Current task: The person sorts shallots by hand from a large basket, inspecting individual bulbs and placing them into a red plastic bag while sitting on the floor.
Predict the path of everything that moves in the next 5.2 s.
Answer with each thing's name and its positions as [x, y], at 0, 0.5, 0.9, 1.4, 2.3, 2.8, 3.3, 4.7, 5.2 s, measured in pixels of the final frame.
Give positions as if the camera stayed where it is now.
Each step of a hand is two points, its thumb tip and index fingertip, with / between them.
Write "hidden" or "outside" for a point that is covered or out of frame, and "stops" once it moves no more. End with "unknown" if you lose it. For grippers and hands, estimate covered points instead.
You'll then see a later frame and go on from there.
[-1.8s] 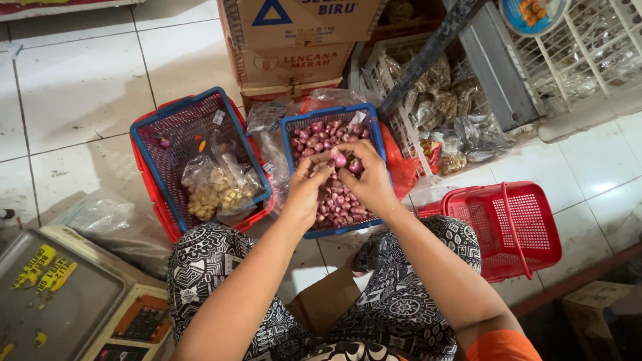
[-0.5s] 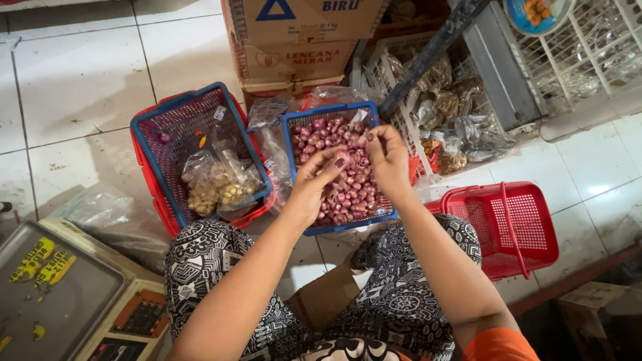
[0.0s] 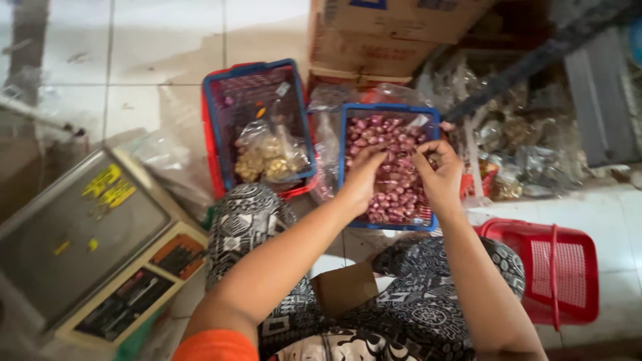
handful of shallots: [376, 158] [351, 149] [260, 103] hidden hidden hidden hidden hidden hidden
handful of shallots: hidden hidden hidden hidden hidden hidden [374, 198] [404, 148] [410, 146]
left hand: [381, 153]/[386, 149] [345, 137]/[350, 138] [281, 110]/[271, 108] [363, 189]/[356, 175] [340, 213]/[335, 199] [339, 214]/[337, 197] [345, 212]/[341, 195] [405, 157]/[403, 143] [406, 156]/[410, 146]
right hand: [412, 154]/[416, 152] [399, 161]/[396, 152] [404, 161]/[400, 153] [389, 166]/[387, 161] [375, 205]/[380, 178] [375, 206]/[386, 190] [371, 208]/[372, 197] [411, 155]/[409, 150] [430, 151]/[428, 141]

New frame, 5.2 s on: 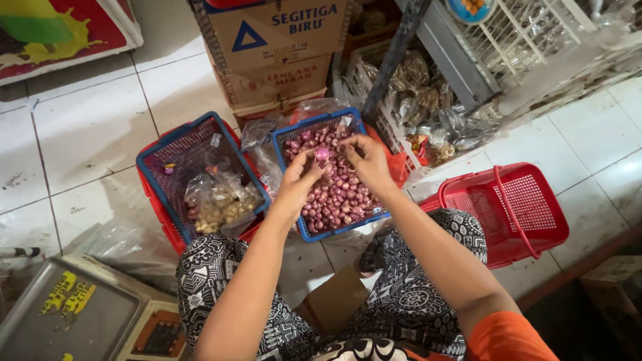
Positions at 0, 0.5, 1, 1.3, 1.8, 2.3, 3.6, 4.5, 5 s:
handful of shallots: [322, 155] [319, 164] [318, 163] [318, 162] [321, 162] [322, 164] [316, 169] [373, 236] [361, 274]
left hand: [321, 166]/[324, 156] [326, 175]/[311, 155] [321, 169]/[314, 153] [320, 171]/[315, 152] [323, 168]/[318, 155] [328, 174]/[320, 160] [322, 173]/[319, 167] [382, 245]/[379, 241] [366, 277]/[364, 278]
right hand: [346, 152]/[341, 145] [329, 167]/[323, 153] [332, 168]/[327, 156] [332, 164]/[330, 158] [338, 155]/[338, 150] [336, 154]/[337, 151] [331, 164]/[330, 158] [395, 257]/[396, 252] [384, 289]/[382, 283]

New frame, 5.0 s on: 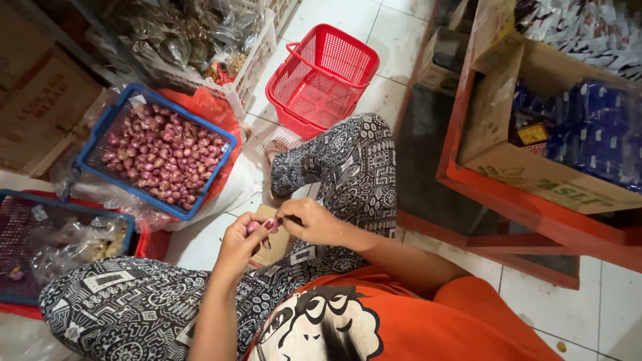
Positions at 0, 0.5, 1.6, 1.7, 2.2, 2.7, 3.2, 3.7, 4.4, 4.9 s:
handful of shallots: [261, 228] [288, 221] [365, 191] [343, 187] [172, 222] [175, 239] [70, 219] [95, 232] [97, 238] [109, 231]
dark wrapper with yellow label: [532, 135] [532, 135] [490, 83] [410, 117] [221, 205] [209, 222] [111, 186] [91, 206] [46, 188] [14, 182]
left hand: [269, 226]/[271, 227] [278, 219]/[288, 212] [356, 185]/[368, 182] [335, 183]/[346, 177] [162, 211]/[169, 212] [174, 232]/[172, 227] [63, 220]/[67, 217] [87, 231]/[87, 227] [91, 237]/[91, 234] [102, 229]/[103, 226]
right hand: [285, 223]/[280, 220] [309, 212]/[306, 217] [479, 132]/[476, 121] [408, 144]/[404, 137] [242, 187]/[238, 188] [232, 202]/[229, 205] [145, 160]/[144, 163] [131, 180]/[130, 184] [120, 141]/[119, 143] [135, 154]/[131, 155]

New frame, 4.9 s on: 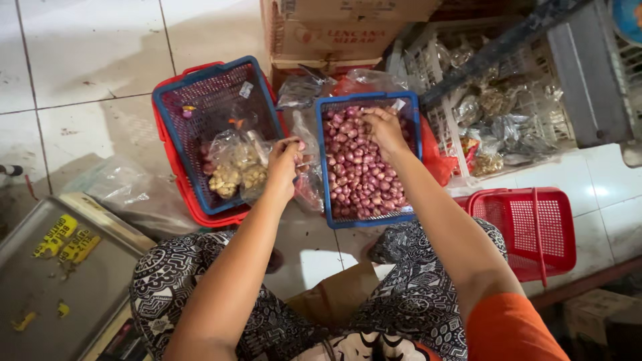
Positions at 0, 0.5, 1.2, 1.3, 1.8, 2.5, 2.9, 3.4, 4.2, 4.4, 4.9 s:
blue basket of shallots: [369, 159] [369, 159] [369, 159] [369, 159] [370, 160] [333, 168] [227, 166] [220, 167] [230, 159] stops
handful of shallots: [299, 148] [323, 157] hidden hidden hidden hidden hidden hidden hidden hidden hidden
clear bag of yellow packets: hidden hidden hidden hidden [399, 126] [399, 126] [399, 126] [393, 126] [415, 141] [429, 162] [424, 133]
left hand: [298, 144]/[298, 140] [325, 148]/[325, 141] [338, 148]/[350, 154] [340, 155]/[347, 158] [332, 176]/[332, 174] [283, 163]/[271, 176] [167, 162]/[152, 171] [167, 168]/[150, 176] [323, 183]/[318, 155] [306, 182]/[305, 165] [301, 175]/[302, 158]
right hand: [367, 117]/[363, 114] [370, 141]/[365, 135] [356, 163]/[350, 149] [353, 172]/[349, 160] [412, 168]/[419, 163] [385, 165]/[385, 163] [284, 173]/[290, 167] [338, 147]/[351, 125] [420, 141]/[421, 127] [425, 169]/[423, 160] [393, 188]/[394, 138]

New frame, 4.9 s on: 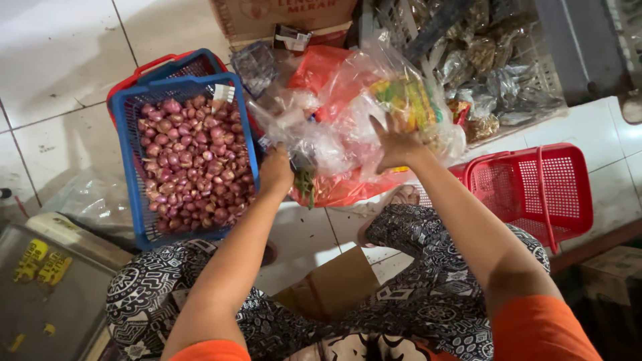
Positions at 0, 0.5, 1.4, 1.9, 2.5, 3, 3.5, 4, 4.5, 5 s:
dark wrapper with yellow label: [292, 38] [292, 38] hidden hidden hidden hidden hidden hidden hidden [302, 113]
clear bag of yellow packets: [403, 105] [396, 116] stops
small folded clear plastic bags: hidden hidden hidden hidden hidden [313, 154] [284, 188] [245, 169] [246, 163] [219, 158]
crumpled clear plastic bag: [321, 142] [301, 110] [273, 95] [281, 97] [314, 110] [334, 123] [337, 141] stops
blue-printed plastic packet: [256, 68] [256, 68] [256, 68] [300, 84] [360, 105] [316, 73] [302, 111] [258, 83] stops
left hand: [283, 164]/[282, 146] [300, 147]/[277, 120] [291, 130]/[276, 113] [289, 130]/[284, 117] [328, 170]/[319, 159] [323, 178]/[321, 174] [281, 201]/[282, 191] [240, 183]/[234, 170] [235, 171]/[229, 156] [226, 168]/[213, 146]
right hand: [378, 168]/[374, 114] [329, 109]/[333, 95] [277, 101]/[274, 76] [294, 103]/[294, 87] [368, 129]/[395, 107] [323, 100]/[329, 85] [311, 129]/[312, 125] [273, 139]/[284, 128] [306, 121]/[306, 122] [288, 149]/[300, 110]

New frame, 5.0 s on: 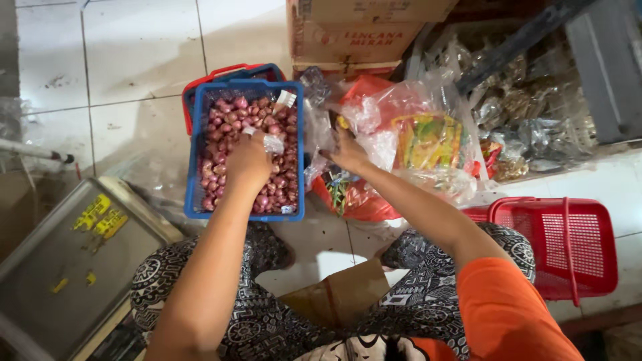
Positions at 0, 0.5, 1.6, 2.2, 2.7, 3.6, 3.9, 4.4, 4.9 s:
dark wrapper with yellow label: [340, 121] [326, 109] [336, 94] [336, 94] hidden hidden hidden hidden hidden
clear bag of yellow packets: [429, 140] [429, 140] [429, 140] [429, 140] [429, 140] [429, 140] [429, 140] [441, 136] [450, 136]
red plastic bag: [373, 150] [373, 150] [373, 150] [373, 150] [373, 150] [365, 137] [367, 138] [373, 144] [378, 131]
small folded clear plastic bags: [265, 141] [247, 164] stops
crumpled clear plastic bag: [376, 150] [376, 150] [342, 156] [344, 161] [330, 160] [331, 175] [333, 174] [334, 159] [334, 143]
blue-printed plastic packet: [315, 85] [315, 85] [346, 119] [328, 132] [345, 155] [345, 155] [345, 155] hidden hidden
left hand: [268, 152]/[261, 132] [319, 184]/[327, 158] [308, 185]/[308, 190] [334, 171]/[312, 137] [313, 169]/[311, 143] [312, 175]/[319, 150] [312, 174]/[318, 153] [326, 138]/[321, 122] [394, 167]/[388, 146]
right hand: [321, 151]/[338, 120] [328, 112]/[323, 98] [347, 142]/[345, 118] [336, 150]/[336, 135] [322, 100]/[318, 83] [332, 134]/[335, 126] [337, 138]/[344, 132] [391, 130]/[397, 134] [389, 134]/[388, 134]

